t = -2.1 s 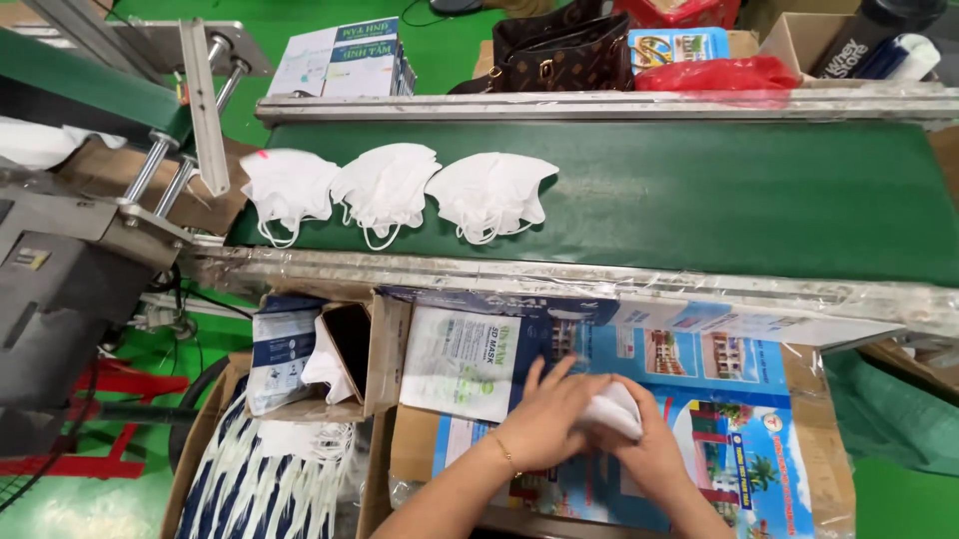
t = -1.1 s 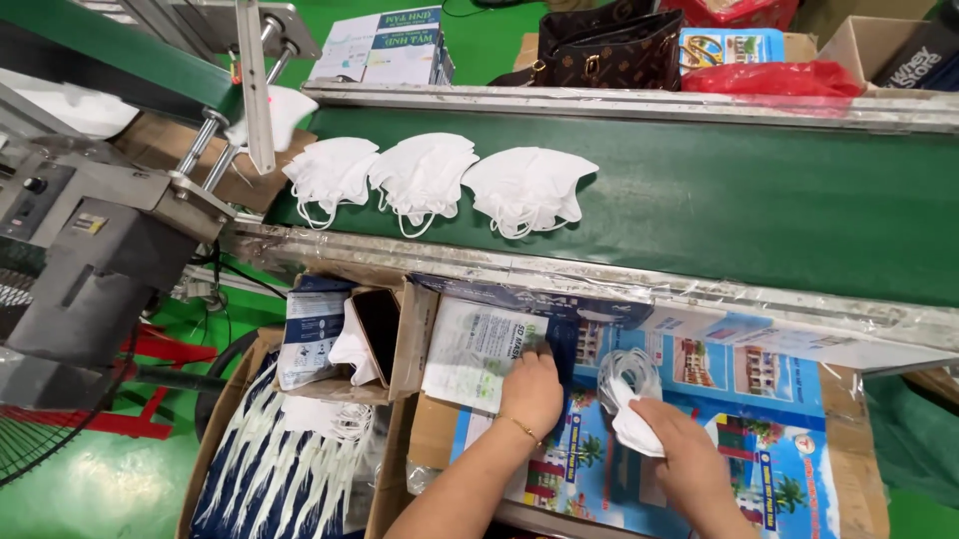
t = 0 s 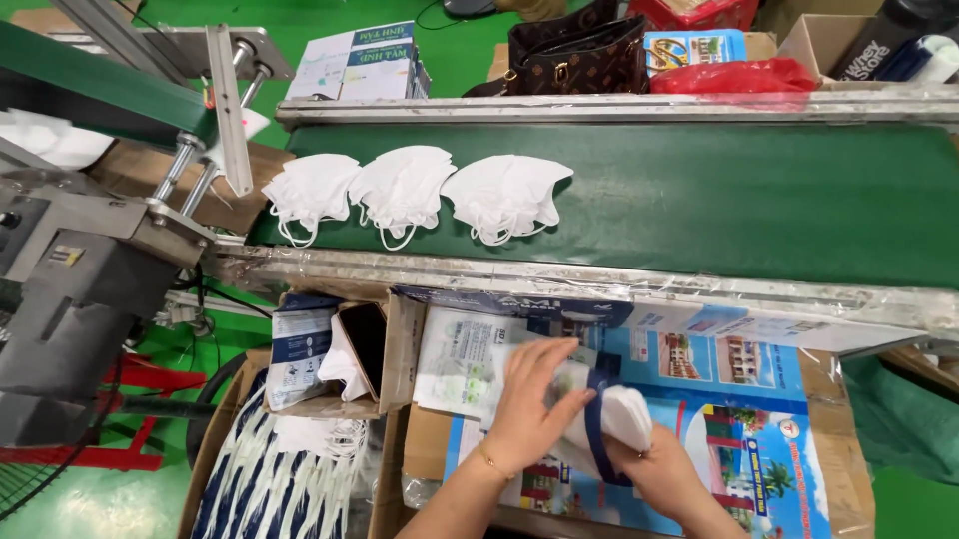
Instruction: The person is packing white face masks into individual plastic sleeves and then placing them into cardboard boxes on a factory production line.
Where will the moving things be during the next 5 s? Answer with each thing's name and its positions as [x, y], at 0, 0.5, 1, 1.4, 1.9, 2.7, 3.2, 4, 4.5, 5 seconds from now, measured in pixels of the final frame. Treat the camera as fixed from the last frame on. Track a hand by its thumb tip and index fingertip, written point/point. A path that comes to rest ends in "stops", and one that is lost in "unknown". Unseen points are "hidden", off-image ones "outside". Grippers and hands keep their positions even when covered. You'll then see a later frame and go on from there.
single white mask: hidden hidden hidden hidden hidden hidden [597, 241] [663, 395] [669, 396] [672, 398]
white and navy plastic sleeve: [577, 419] [586, 439] [597, 466] [602, 477] outside stops
left hand: [586, 397]/[576, 369] [578, 398]/[575, 395] [598, 438]/[590, 426] [593, 434]/[591, 426] [576, 215]/[578, 203] [568, 186]/[584, 198] [559, 230]/[551, 238] [586, 370]/[602, 348] [567, 351]/[580, 335] [568, 349]/[580, 336]
right hand: [606, 444]/[601, 438] [605, 453]/[600, 426] [614, 453]/[615, 427] [626, 450]/[627, 439] [664, 407]/[667, 399] [646, 413]/[649, 405] [647, 412]/[652, 404] [709, 386]/[699, 380] [714, 388]/[702, 381] [718, 392]/[706, 386]

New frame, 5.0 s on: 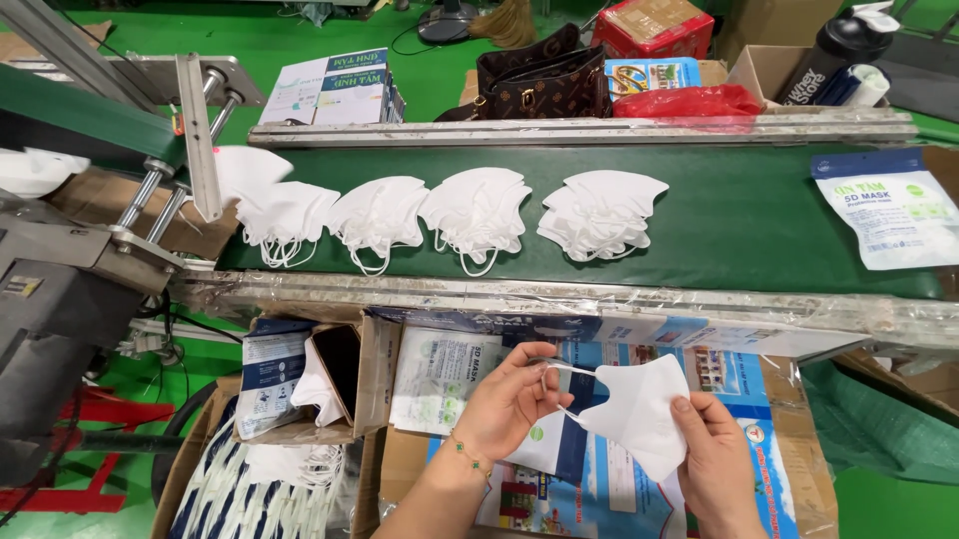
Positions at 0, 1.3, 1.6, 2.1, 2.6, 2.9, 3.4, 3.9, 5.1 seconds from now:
stack of white masks: [601, 213] [590, 282] [517, 361] [509, 364] [552, 432] [569, 429] [600, 415] [602, 435] [635, 421]
single white mask: [640, 410] [703, 417] [685, 420] [645, 430] [673, 381] hidden hidden hidden hidden
white and navy plastic sleeve: [545, 442] [545, 442] [545, 442] [545, 442] [545, 442] [545, 442] [545, 442] [545, 442] [506, 392]
left hand: [538, 366]/[549, 353] [551, 323]/[553, 294] [485, 386]/[499, 350] [508, 397]/[520, 371] [526, 443]/[556, 429] [539, 438]/[562, 424] [538, 433]/[525, 363] [586, 452]/[603, 404] [563, 412]/[548, 412]
right hand: [683, 403]/[672, 398] [750, 420]/[744, 409] [731, 418]/[725, 405] [695, 444]/[679, 415] [684, 409]/[682, 405] [640, 434]/[621, 418] [629, 443]/[632, 423] [611, 451]/[605, 433] [657, 427]/[650, 417]

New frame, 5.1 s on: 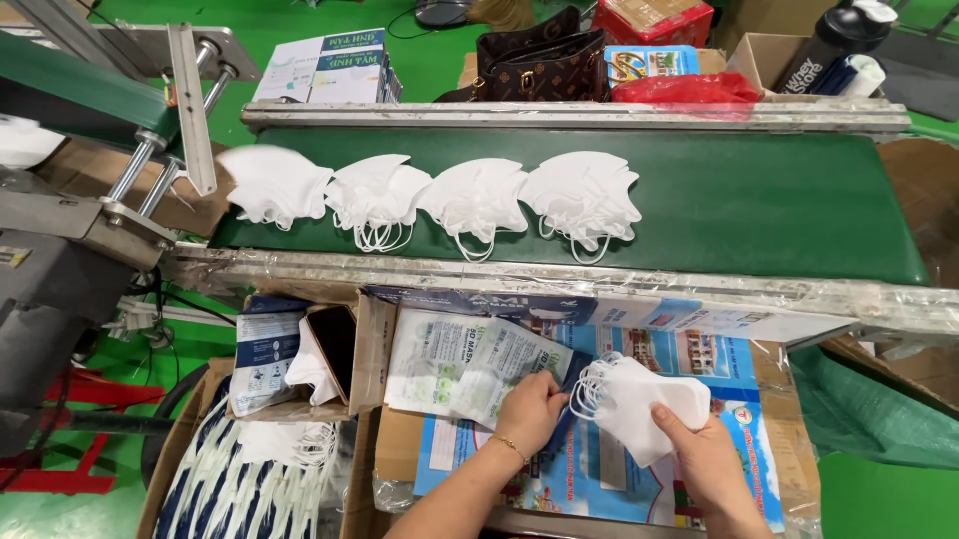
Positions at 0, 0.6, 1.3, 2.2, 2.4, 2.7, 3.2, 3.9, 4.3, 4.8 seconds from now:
stack of white masks: [641, 404] [581, 422] [618, 415] hidden hidden hidden hidden hidden hidden hidden
stack of white masks: [580, 195] [580, 195] [580, 195] [580, 195] [580, 195] [580, 195] [573, 185] [598, 409] [588, 412] [598, 419]
white and navy plastic sleeve: [514, 374] [534, 374] [566, 444] [565, 458] [579, 461] [608, 408] [862, 215] stops
left hand: [566, 396]/[551, 396] [571, 409]/[563, 401] [581, 404]/[573, 376] [584, 433]/[572, 425] [592, 446]/[578, 439] [582, 373]/[575, 352] [596, 218]/[596, 179] [583, 371]/[605, 362] [574, 434]/[570, 349] [580, 430]/[608, 380]
right hand: [658, 412]/[651, 402] [592, 424]/[605, 402] [603, 448]/[598, 431] [603, 447]/[608, 418] [602, 440]/[599, 429] [667, 413]/[661, 392] [696, 411]/[680, 397] [641, 389]/[658, 347] [627, 424]/[669, 371] [615, 431]/[621, 401]

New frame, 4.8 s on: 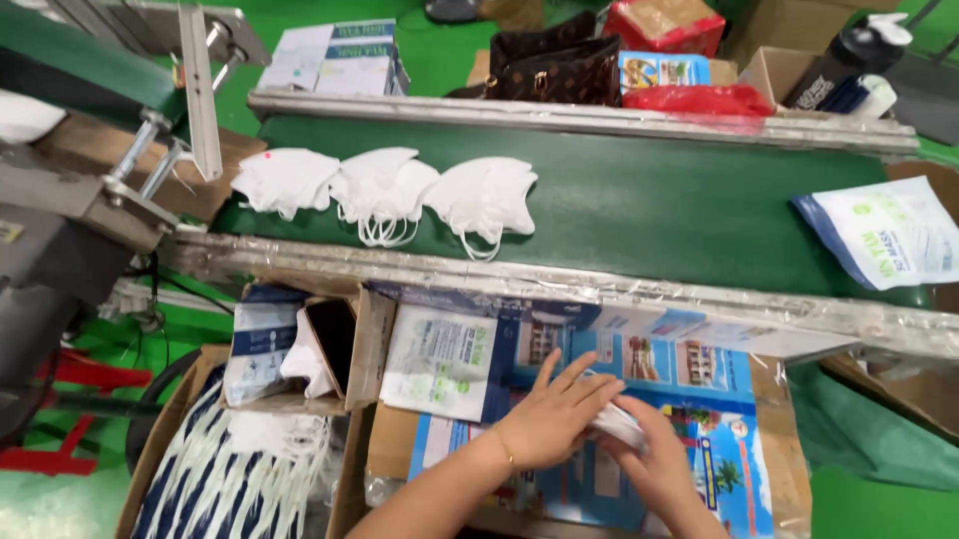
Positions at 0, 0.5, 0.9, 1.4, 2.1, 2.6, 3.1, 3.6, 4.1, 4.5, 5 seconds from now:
stack of white masks: [617, 424] [632, 436] [628, 435] [624, 428] [607, 417] [605, 427] [599, 444] [601, 417] [599, 420] [549, 457] [586, 412]
white and navy plastic sleeve: [448, 364] [448, 364] [448, 364] [448, 364] [448, 364] [448, 364] [448, 364] [440, 362] [441, 364] [443, 364] [499, 386]
left hand: [588, 438]/[620, 389] [583, 419]/[578, 369] [561, 410]/[570, 364] [549, 396]/[557, 358] [592, 436]/[617, 429] [550, 388]/[572, 385] [599, 477]/[605, 418] [501, 381]/[499, 377] [506, 385]/[501, 379] [513, 373]/[499, 377] [552, 415]/[544, 413]
right hand: [621, 441]/[629, 412] [655, 428]/[642, 426] [656, 418]/[641, 419] [654, 422]/[642, 424] [651, 458]/[624, 417] [634, 479]/[603, 448] [618, 471]/[602, 433] [616, 438]/[617, 413] [612, 442]/[609, 414] [573, 453]/[566, 436] [575, 418]/[574, 414]

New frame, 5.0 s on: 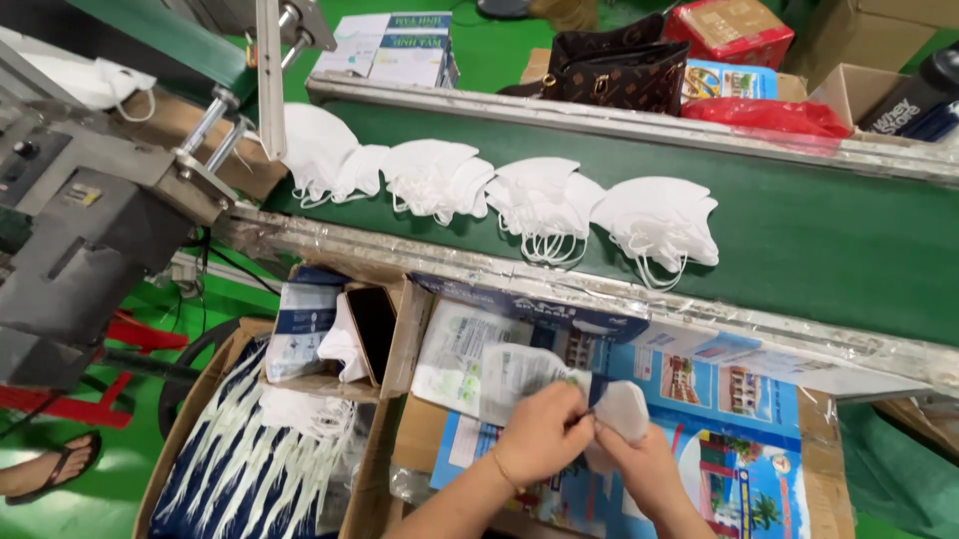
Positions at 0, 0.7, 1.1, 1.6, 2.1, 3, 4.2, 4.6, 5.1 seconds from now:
stack of white masks: [656, 220] [656, 220] [656, 220] [701, 211] [705, 343] [713, 454] [589, 411] hidden hidden
white and navy plastic sleeve: [536, 386] [575, 479] [600, 475] [958, 287] [958, 287] [958, 287] hidden hidden hidden
white and navy plastic sleeve: [462, 355] [462, 355] [462, 355] [462, 355] [462, 355] [461, 349] [553, 430] [552, 435] [568, 477]
left hand: [587, 419]/[578, 417] [602, 420]/[596, 411] [618, 437]/[614, 426] [712, 257]/[682, 197] [630, 349]/[637, 317] [528, 380]/[529, 355] [571, 401]/[562, 383] [574, 397]/[569, 399] [600, 434]/[594, 427]
right hand: [605, 422]/[605, 418] [617, 448]/[617, 428] [639, 454]/[640, 453] [646, 439]/[651, 433] [663, 437]/[661, 404] [667, 473]/[659, 453] [592, 445]/[591, 439] [599, 464]/[596, 425] [614, 450]/[609, 443]

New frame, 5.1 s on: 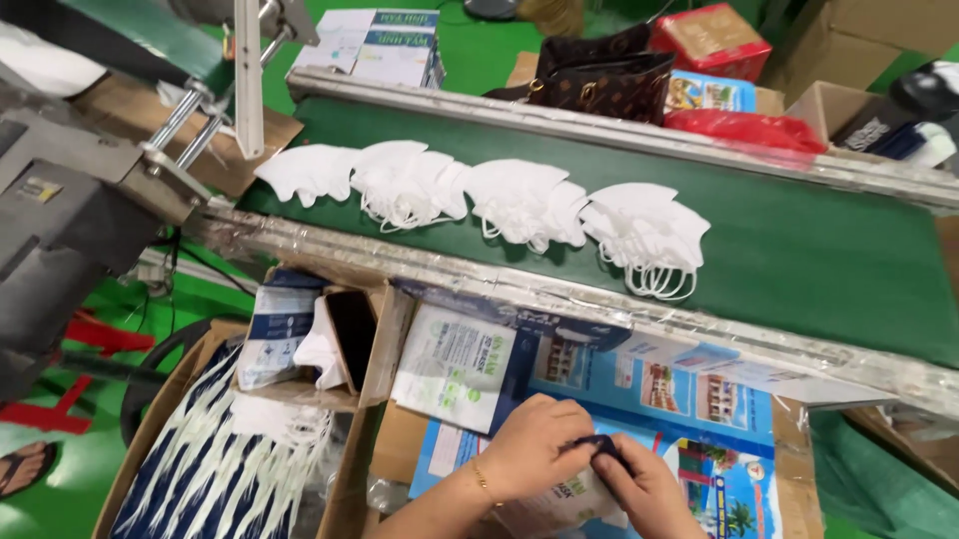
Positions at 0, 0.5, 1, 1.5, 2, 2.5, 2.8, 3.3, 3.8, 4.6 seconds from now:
stack of white masks: [646, 229] [656, 236] [659, 322] [584, 435] [661, 497] [567, 444] [570, 436] [598, 444] hidden hidden
white and navy plastic sleeve: [562, 494] [843, 258] stops
white and navy plastic sleeve: [465, 370] [465, 370] [465, 370] [465, 370] [452, 368] [452, 364] [503, 380] [546, 458] [546, 471] [778, 334]
left hand: [591, 449]/[586, 441] [685, 276]/[657, 210] [612, 335]/[629, 314] [555, 459]/[567, 385] [511, 399]/[512, 379] [505, 376]/[495, 380] [545, 416]/[539, 412] [570, 426]/[564, 398] [563, 418]/[553, 411] [576, 280]/[562, 246]
right hand: [602, 463]/[597, 456] [710, 433]/[692, 422] [714, 426]/[701, 392] [588, 465]/[620, 412] [645, 473]/[637, 460] [593, 468]/[589, 446] [583, 443]/[592, 422] [589, 473]/[583, 458] [592, 476]/[598, 449] [758, 424]/[739, 405]

